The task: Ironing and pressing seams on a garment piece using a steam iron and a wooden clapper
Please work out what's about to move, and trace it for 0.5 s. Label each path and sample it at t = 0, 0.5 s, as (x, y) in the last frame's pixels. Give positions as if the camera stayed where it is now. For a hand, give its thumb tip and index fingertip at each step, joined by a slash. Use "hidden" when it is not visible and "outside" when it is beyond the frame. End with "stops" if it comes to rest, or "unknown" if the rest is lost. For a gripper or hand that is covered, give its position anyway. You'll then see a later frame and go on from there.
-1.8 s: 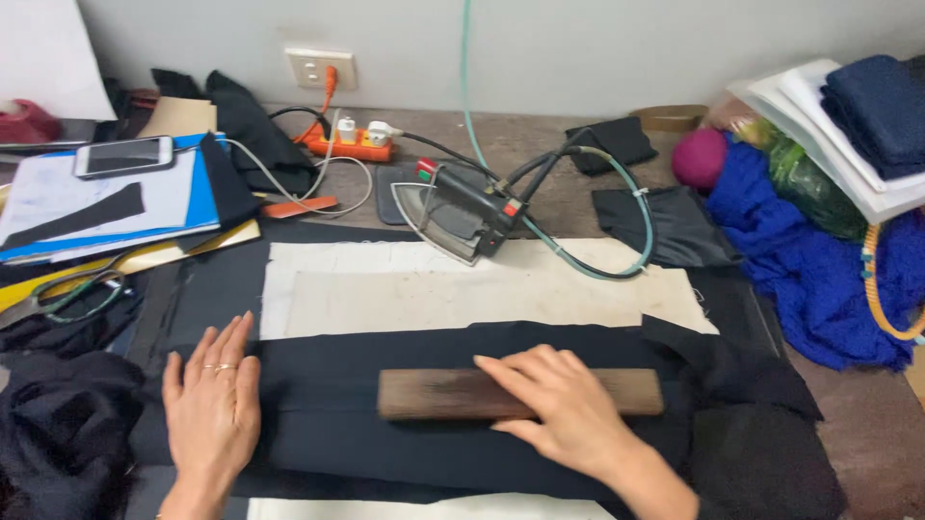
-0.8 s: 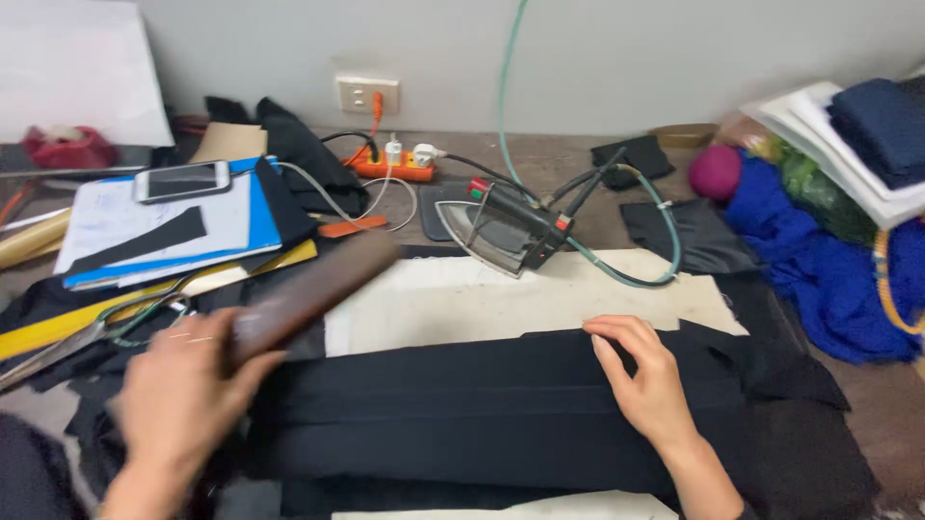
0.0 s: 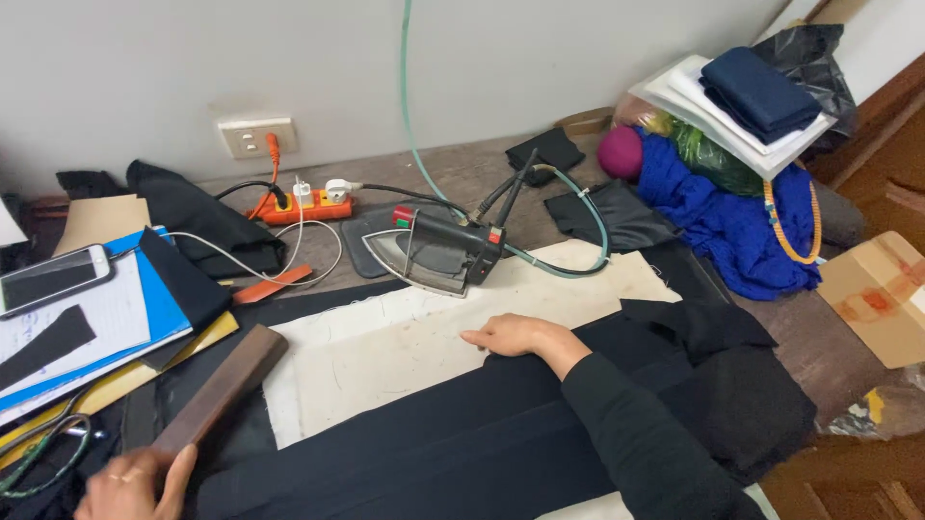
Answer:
wooden clapper block: (195, 419) (213, 404)
left hand: (192, 457)/(178, 463) (224, 430)/(224, 452)
right hand: (460, 335)/(480, 353) (655, 301)/(641, 304)

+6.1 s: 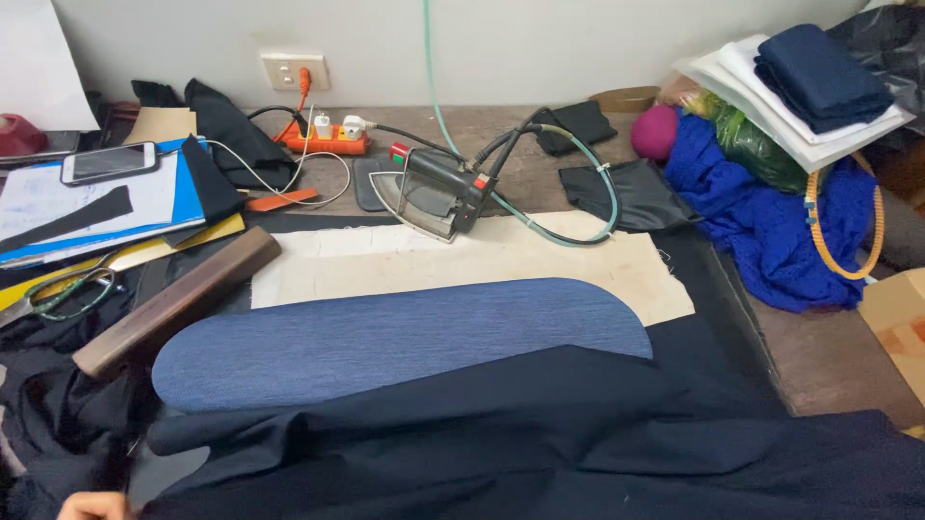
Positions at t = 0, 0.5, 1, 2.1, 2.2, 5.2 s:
dark navy garment piece: hidden hidden outside outside outside (425, 370)

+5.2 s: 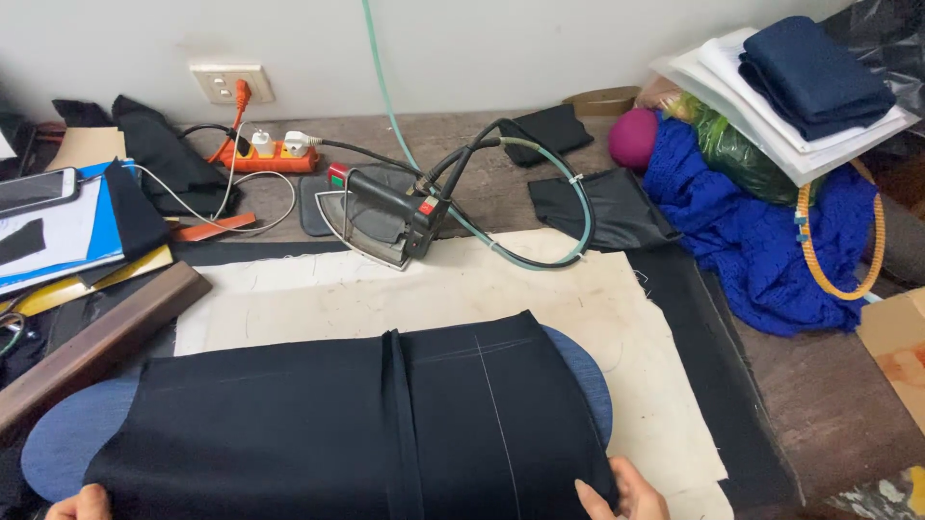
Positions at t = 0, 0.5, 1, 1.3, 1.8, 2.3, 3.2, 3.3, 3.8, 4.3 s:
dark navy garment piece: (361, 426) (358, 425) (341, 439) (345, 429) (339, 431) (350, 424) (349, 426) stops
right hand: (580, 484)/(592, 482) (586, 475)/(633, 491) unknown

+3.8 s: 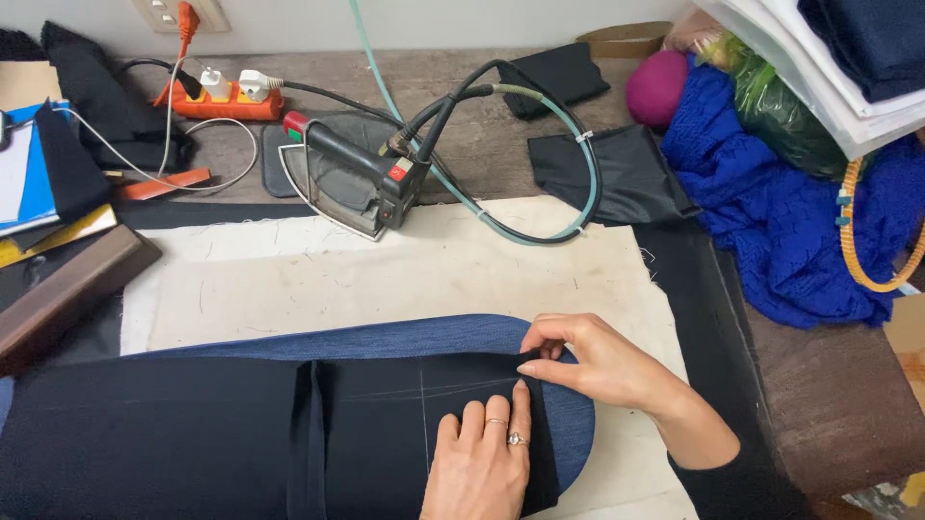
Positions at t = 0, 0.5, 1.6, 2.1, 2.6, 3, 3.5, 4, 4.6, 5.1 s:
dark navy garment piece: (289, 438) (293, 439) (295, 438) (304, 444) (310, 453) (310, 454) (294, 442) (303, 441) (312, 438) (300, 443)
left hand: (518, 436)/(519, 381) (517, 433)/(520, 379) (519, 432)/(520, 382) (411, 402)/(416, 366) (421, 397)/(422, 370) (421, 397)/(423, 369) (431, 436)/(429, 415) (465, 472)/(453, 419) (546, 489)/(530, 401) (554, 426)/(510, 391)
right hand: (521, 371)/(525, 363) (526, 370)/(528, 372) (531, 384)/(534, 382) (531, 390)/(535, 388) (531, 390)/(534, 388) (531, 390)/(534, 388) (543, 399)/(533, 396) (547, 415)/(537, 410) (548, 409)/(535, 405) (356, 164)/(362, 167)

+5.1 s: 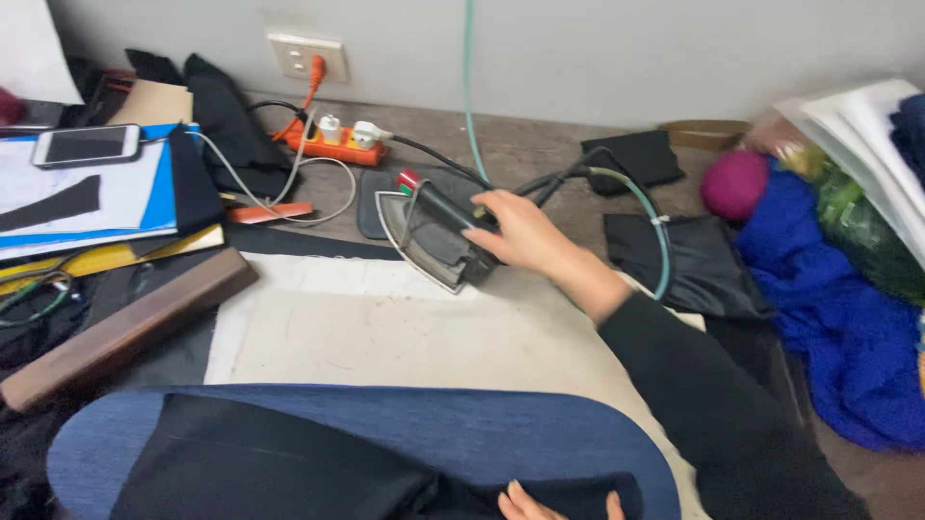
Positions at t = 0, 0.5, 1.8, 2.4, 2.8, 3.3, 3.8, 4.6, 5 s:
dark navy garment piece: (340, 477) (340, 477) (340, 477) (340, 477) (349, 485) (374, 486) (380, 489) outside (399, 505)
steam iron with red knob: (445, 234) (486, 264) outside (686, 515) (648, 502) (679, 505) (678, 504) (677, 501) (676, 494)
left hand: (619, 509)/(581, 466) (610, 484)/(523, 491) outside/(604, 484) outside/(522, 497) (473, 516)/(491, 487) (433, 466)/(432, 457) (427, 487)/(421, 451) (450, 513)/(396, 502) (398, 496)/(399, 496)
right hand: (472, 227)/(471, 227) (460, 228)/(481, 242) outside outside/(740, 516) outside/(702, 485) (694, 518)/(720, 497) (696, 516)/(717, 499) (701, 514)/(697, 485) (706, 506)/(724, 493)

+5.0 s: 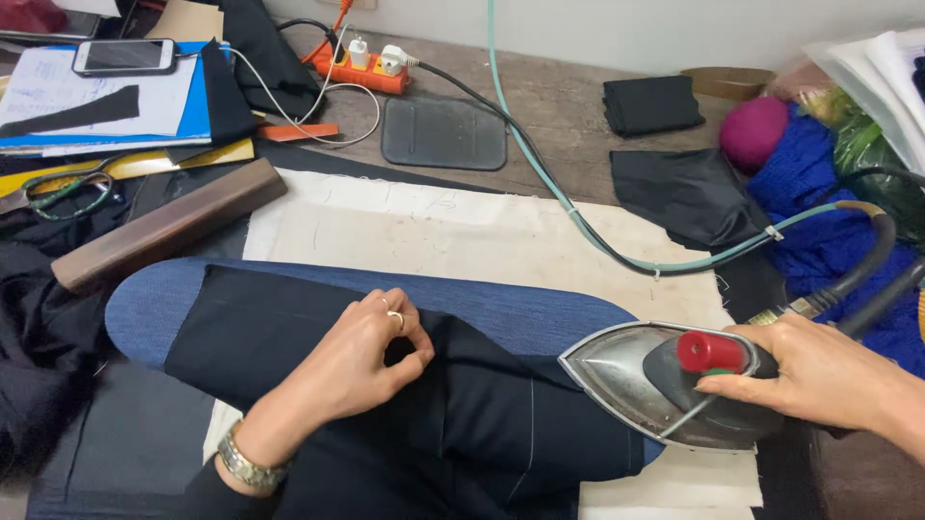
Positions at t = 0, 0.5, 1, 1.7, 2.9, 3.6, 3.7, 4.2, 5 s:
dark navy garment piece: (412, 412) (411, 404) (408, 406) (410, 408) (381, 411) (412, 411) stops
left hand: (422, 357)/(422, 359) (431, 357)/(445, 329) (432, 353)/(421, 339) (420, 362)/(422, 350) (463, 394)/(493, 353) (491, 345)/(497, 339) (496, 358)/(504, 343) (500, 347)/(504, 347) (503, 360)/(510, 351)

